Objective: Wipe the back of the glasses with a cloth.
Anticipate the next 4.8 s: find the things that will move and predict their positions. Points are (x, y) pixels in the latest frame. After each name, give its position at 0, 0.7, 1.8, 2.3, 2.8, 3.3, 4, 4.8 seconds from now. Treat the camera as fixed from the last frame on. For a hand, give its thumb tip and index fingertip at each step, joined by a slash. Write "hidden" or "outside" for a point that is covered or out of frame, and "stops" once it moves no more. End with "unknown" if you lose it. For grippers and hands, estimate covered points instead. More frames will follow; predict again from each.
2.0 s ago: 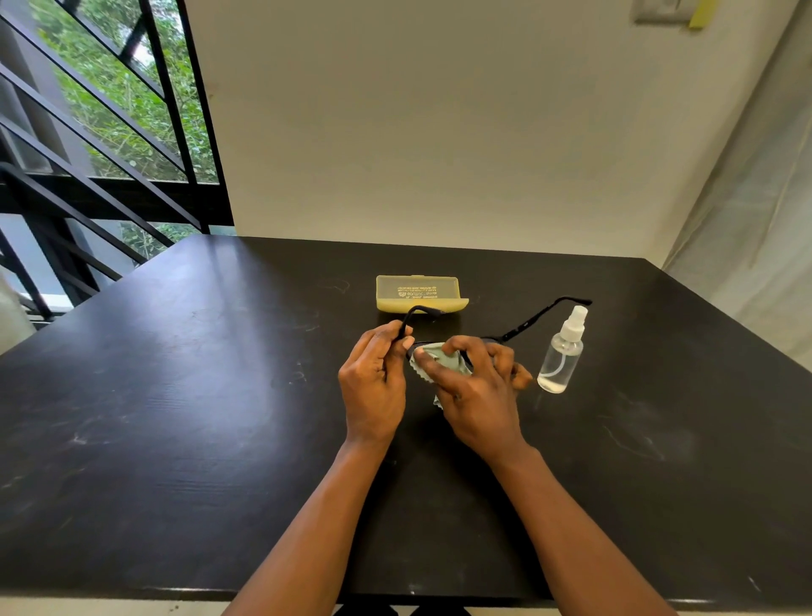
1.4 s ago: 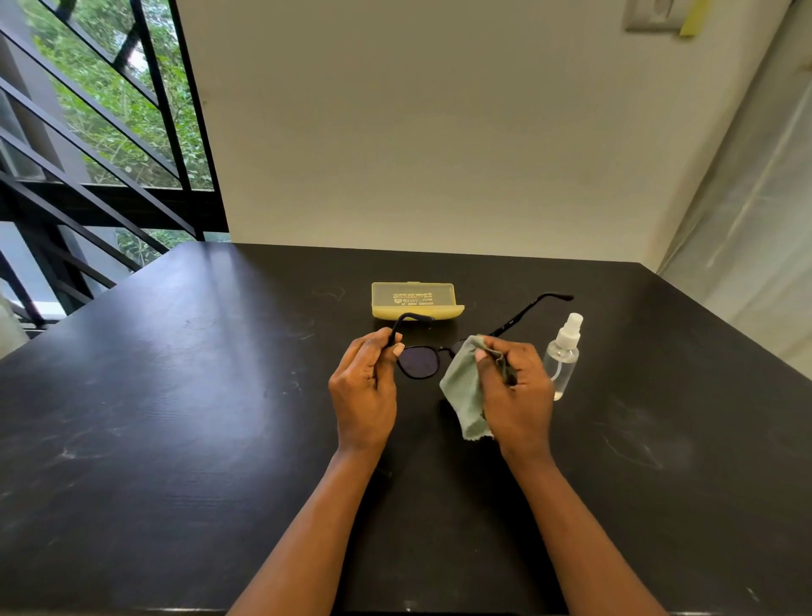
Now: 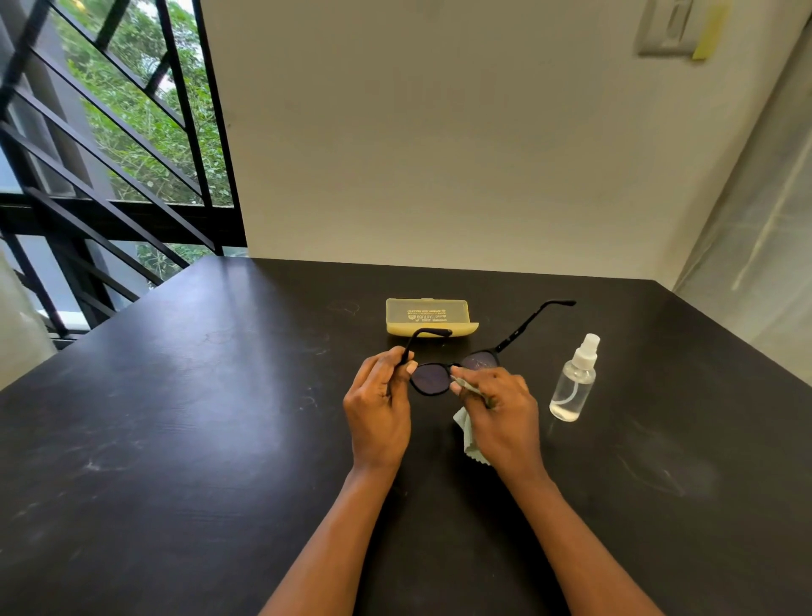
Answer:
pale green cleaning cloth: (469, 429) (489, 419) (484, 421) (482, 425) (479, 415) (483, 426) stops
right hand: (455, 384)/(451, 363) (492, 364)/(494, 352) (487, 398)/(480, 361) (488, 394)/(486, 378) (487, 398)/(471, 360) (491, 397)/(494, 374) (488, 394)/(488, 379) (489, 393)/(492, 369)

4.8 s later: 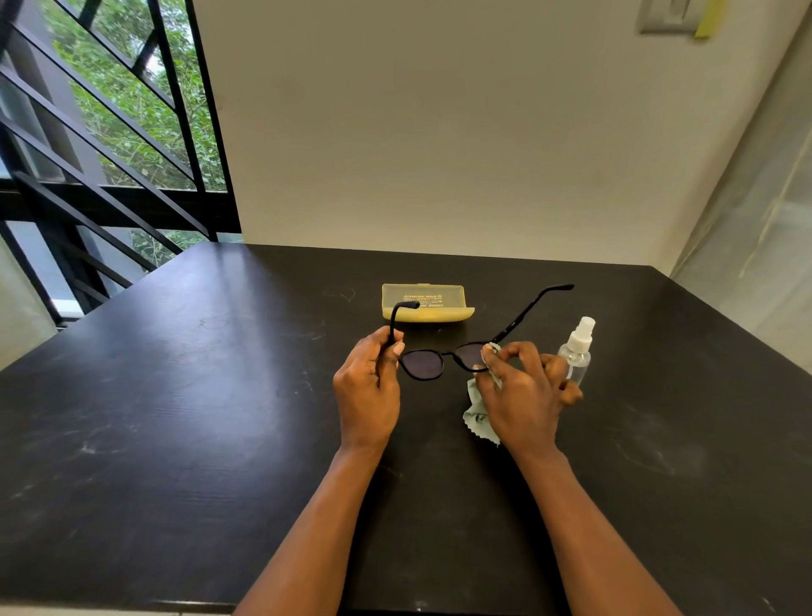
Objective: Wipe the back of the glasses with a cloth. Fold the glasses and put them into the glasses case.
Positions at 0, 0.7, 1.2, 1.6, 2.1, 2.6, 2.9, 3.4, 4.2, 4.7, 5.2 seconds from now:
black-framed glasses: (448, 357) (445, 358) (447, 358) (441, 358) (434, 346) (431, 343) (430, 344) (444, 362) (443, 365) (441, 365) (448, 360)
pale green cleaning cloth: (478, 409) (479, 409) (475, 404) (475, 407) (483, 405) (460, 419) (446, 437) stops
left hand: (395, 344)/(395, 326) (391, 344)/(393, 327) (392, 345)/(395, 326) (386, 341)/(387, 325) (382, 341)/(378, 323) (377, 338)/(370, 320) (372, 337)/(368, 323) (381, 342)/(375, 326) (389, 354)/(401, 326) (391, 357)/(403, 339) (395, 358)/(397, 342)
right hand: (484, 376)/(487, 353) (479, 380)/(478, 371) (475, 374)/(464, 340) (476, 378)/(473, 369) (491, 364)/(494, 358) (446, 387)/(442, 379) (447, 383)/(439, 377) (499, 341)/(503, 324) (495, 344)/(502, 322) (495, 347)/(494, 328) (505, 344)/(505, 326)

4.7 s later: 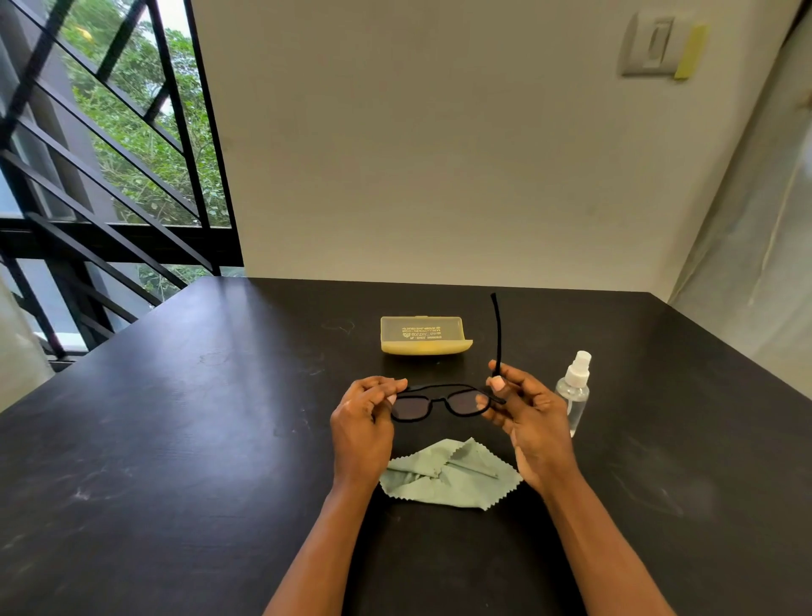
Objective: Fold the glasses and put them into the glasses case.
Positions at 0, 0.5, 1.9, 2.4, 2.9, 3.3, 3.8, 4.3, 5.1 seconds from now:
black-framed glasses: (439, 401) (446, 396) (441, 396) (458, 381) (440, 372) (429, 373) (427, 333) (428, 319) (427, 346)
left hand: (389, 394)/(400, 375) (393, 395)/(394, 379) (409, 392)/(412, 382) (393, 385)/(394, 370) (397, 381)/(392, 365) (386, 378)/(380, 364) (387, 330)/(379, 320) (385, 324)/(385, 314) (386, 348)/(386, 339)
right hand: (492, 382)/(490, 363) (503, 380)/(501, 361) (418, 423)/(428, 370) (446, 390)/(458, 352) (481, 371)/(479, 357) (473, 373)/(475, 359) (469, 330)/(465, 323) (467, 314)/(469, 308) (464, 344)/(465, 339)

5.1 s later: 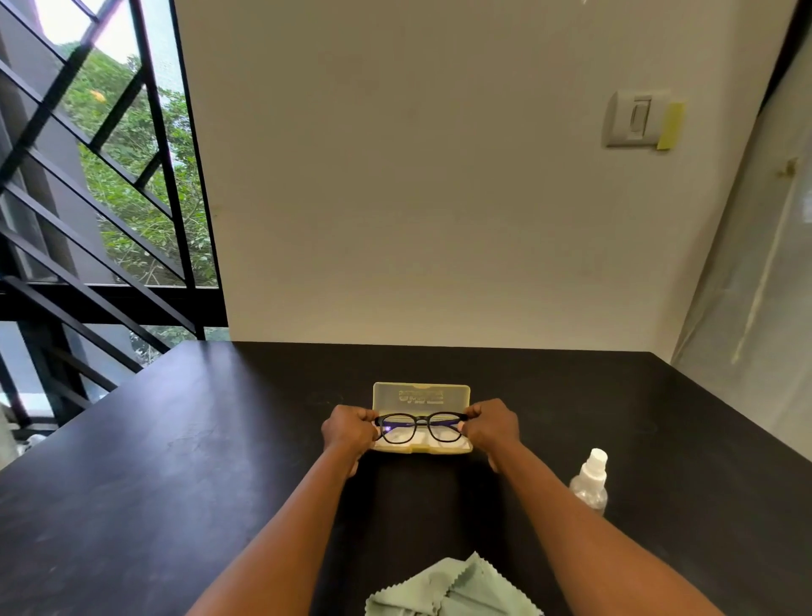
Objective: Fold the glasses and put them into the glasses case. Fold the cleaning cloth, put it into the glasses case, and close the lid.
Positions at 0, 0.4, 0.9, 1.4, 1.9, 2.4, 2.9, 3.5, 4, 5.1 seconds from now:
left hand: (376, 430)/(376, 417) (375, 430)/(373, 421) (375, 432)/(375, 438) (376, 432)/(371, 413) (374, 430)/(374, 412) (386, 425)/(378, 422) (391, 435)/(384, 419) (393, 429)/(376, 417) (376, 417)/(377, 421) (460, 554)/(443, 541)
right hand: (462, 423)/(463, 416) (468, 428)/(462, 419) (469, 426)/(466, 406) (470, 429)/(471, 409) (460, 424)/(459, 431) (453, 424)/(462, 426) (455, 439)/(454, 411) (451, 429)/(456, 410) (465, 418)/(464, 420) (448, 476)/(448, 489)

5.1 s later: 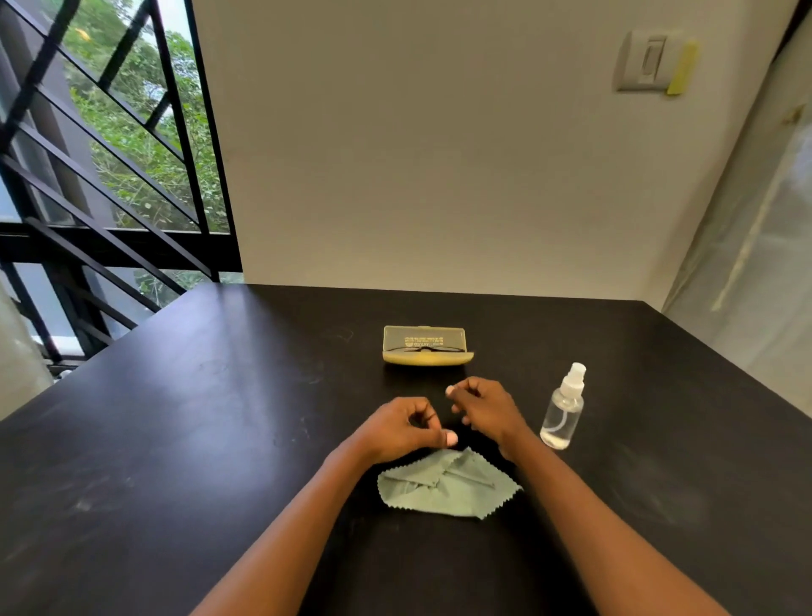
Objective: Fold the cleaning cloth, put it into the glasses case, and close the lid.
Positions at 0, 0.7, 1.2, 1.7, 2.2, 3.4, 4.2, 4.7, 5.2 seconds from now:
pale green cleaning cloth: (448, 484) (446, 483) (447, 462) (455, 455) (462, 453) (454, 447) (447, 430) (440, 451) (437, 478)
left hand: (456, 446)/(442, 438) (422, 455)/(418, 445) (414, 440)/(413, 433) (400, 416)/(401, 415) (423, 427)/(424, 426) (414, 407)/(417, 407) (411, 399)/(409, 395) (392, 408)/(397, 389) (403, 413)/(399, 414)
right hand: (448, 390)/(447, 400) (455, 468)/(451, 450) (456, 422)/(456, 424) (465, 405)/(459, 401) (476, 403)/(463, 391) (473, 400)/(465, 402) (483, 408)/(464, 397) (461, 473)/(463, 450) (442, 434)/(438, 411)

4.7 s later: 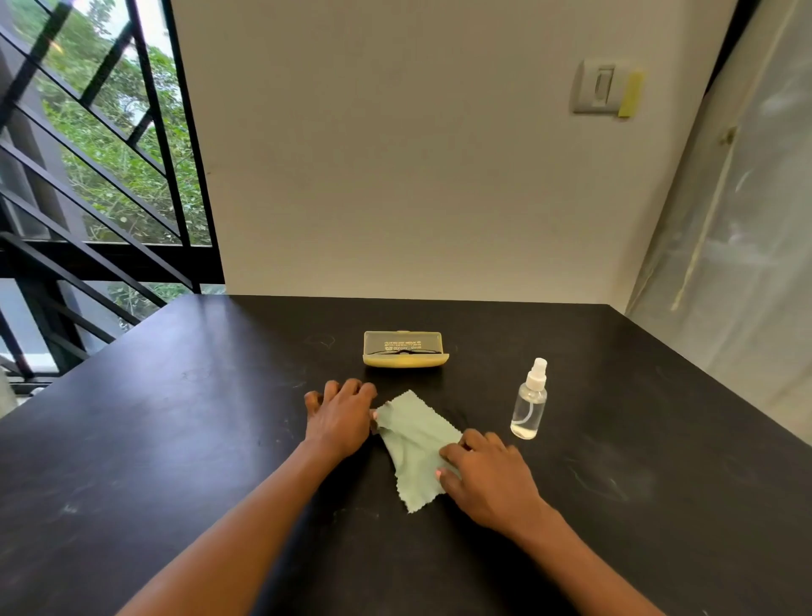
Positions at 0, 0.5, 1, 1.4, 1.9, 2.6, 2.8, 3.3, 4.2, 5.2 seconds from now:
pale green cleaning cloth: (419, 447) (416, 472) (420, 464) (418, 462) (414, 454) (418, 453) (419, 453) (417, 441) (418, 434) (417, 426)
left hand: (372, 406)/(377, 389) (382, 409)/(379, 411) (378, 413)/(374, 413) (358, 413)/(380, 404) (382, 419)/(374, 398) (387, 500)/(398, 490) (385, 488)/(400, 491) (390, 466)/(394, 457) (382, 418)/(381, 418) (380, 400)/(372, 404)
right hand: (436, 462)/(439, 442) (419, 428)/(416, 408) (419, 434)/(434, 405) (418, 436)/(431, 405) (420, 422)/(433, 395) (462, 493)/(442, 479) (464, 485)/(447, 486) (457, 469)/(447, 455) (454, 426)/(448, 426) (447, 403)/(447, 409)

